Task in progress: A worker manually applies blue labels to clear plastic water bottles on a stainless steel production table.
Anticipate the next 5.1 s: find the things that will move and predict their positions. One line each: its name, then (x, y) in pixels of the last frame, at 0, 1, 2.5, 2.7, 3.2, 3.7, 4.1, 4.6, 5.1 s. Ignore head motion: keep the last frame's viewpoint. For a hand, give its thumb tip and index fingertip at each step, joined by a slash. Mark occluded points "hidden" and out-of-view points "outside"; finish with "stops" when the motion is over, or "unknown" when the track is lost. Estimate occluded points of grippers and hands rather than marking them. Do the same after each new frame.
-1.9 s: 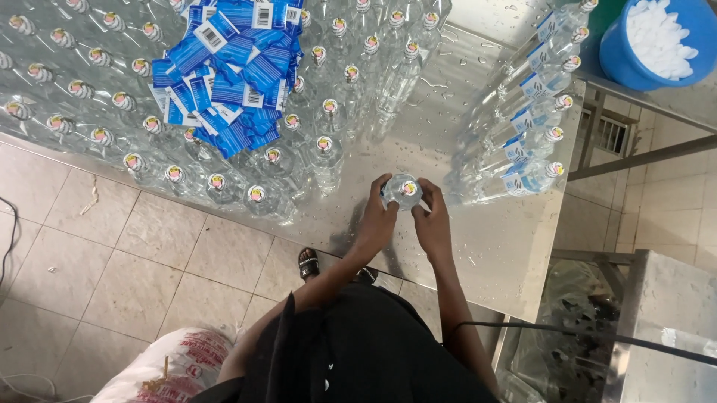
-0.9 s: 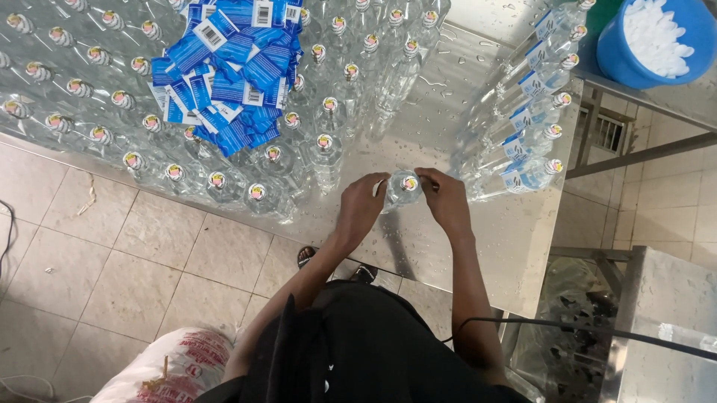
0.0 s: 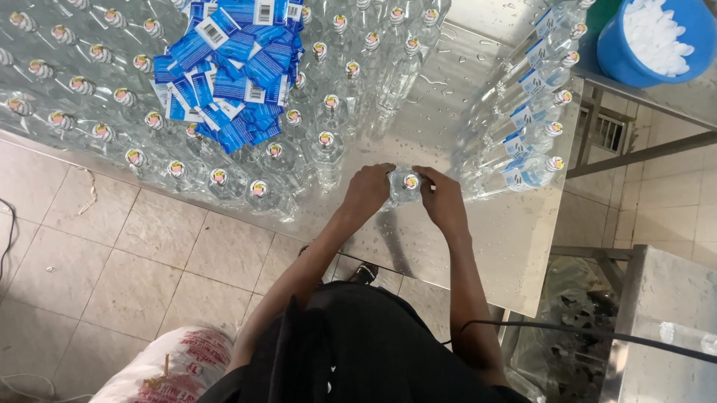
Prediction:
left hand: (384, 176)/(393, 170) (388, 194)/(389, 167) (389, 172)/(398, 165) (387, 175)/(397, 167) (385, 174)/(389, 173) (389, 178)/(386, 178) (387, 180)/(386, 178) (388, 179)/(387, 178) (391, 193)/(396, 167)
right hand: (425, 181)/(414, 168) (422, 198)/(423, 176) (424, 189)/(419, 168) (422, 193)/(420, 167) (421, 199)/(424, 196) (422, 196)/(424, 195) (421, 198)/(423, 197) (427, 195)/(429, 191) (422, 194)/(425, 179)

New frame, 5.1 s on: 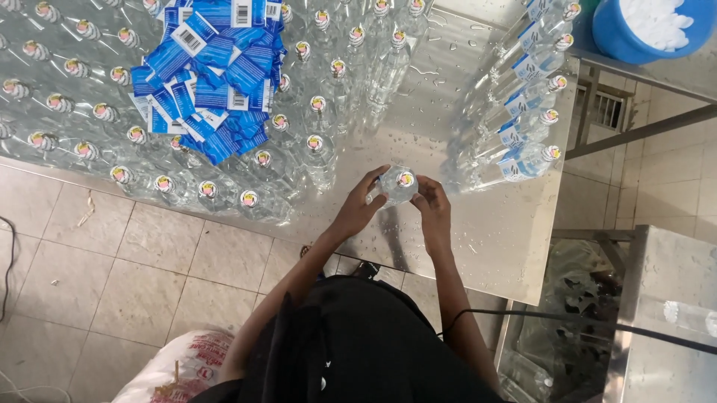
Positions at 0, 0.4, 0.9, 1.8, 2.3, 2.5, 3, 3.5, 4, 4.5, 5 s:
left hand: (384, 194)/(388, 166) (384, 179)/(390, 163) (388, 167)/(398, 164) (382, 186)/(387, 168) (383, 196)/(388, 170) (384, 195)/(388, 170) (381, 194)/(384, 171) (380, 181)/(382, 176) stops
right hand: (415, 192)/(418, 176) (420, 187)/(418, 176) (418, 176)/(414, 170) (416, 192)/(415, 178) (414, 196)/(417, 178) (414, 197)/(417, 178) (411, 199)/(417, 178) (418, 199)/(419, 185) (416, 201)/(417, 194) (414, 197)/(416, 194) (413, 199)/(409, 199)

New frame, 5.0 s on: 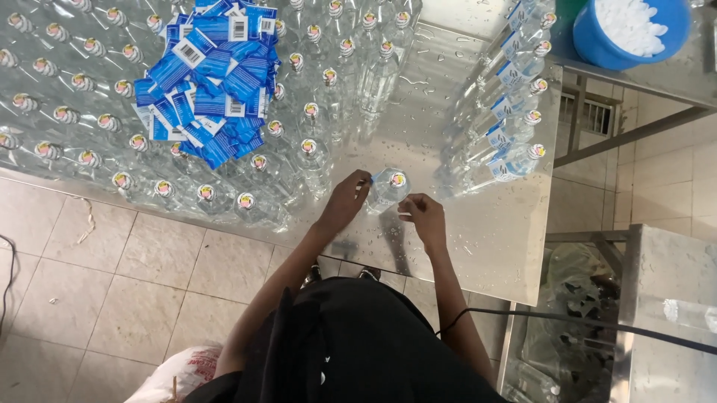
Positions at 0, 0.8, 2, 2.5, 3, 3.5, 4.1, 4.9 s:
left hand: (371, 185)/(372, 181) (370, 191)/(370, 189) (383, 205)/(379, 169) (387, 200)/(381, 170) (396, 212)/(377, 177) (393, 207)/(377, 178) (385, 199)/(375, 177) (374, 182)/(379, 179)
right hand: (405, 201)/(401, 202) (409, 203)/(403, 203) (379, 206)/(407, 168) (377, 207)/(406, 177) (395, 207)/(410, 175) (394, 209)/(411, 179) (399, 210)/(411, 180) (369, 213)/(399, 188)

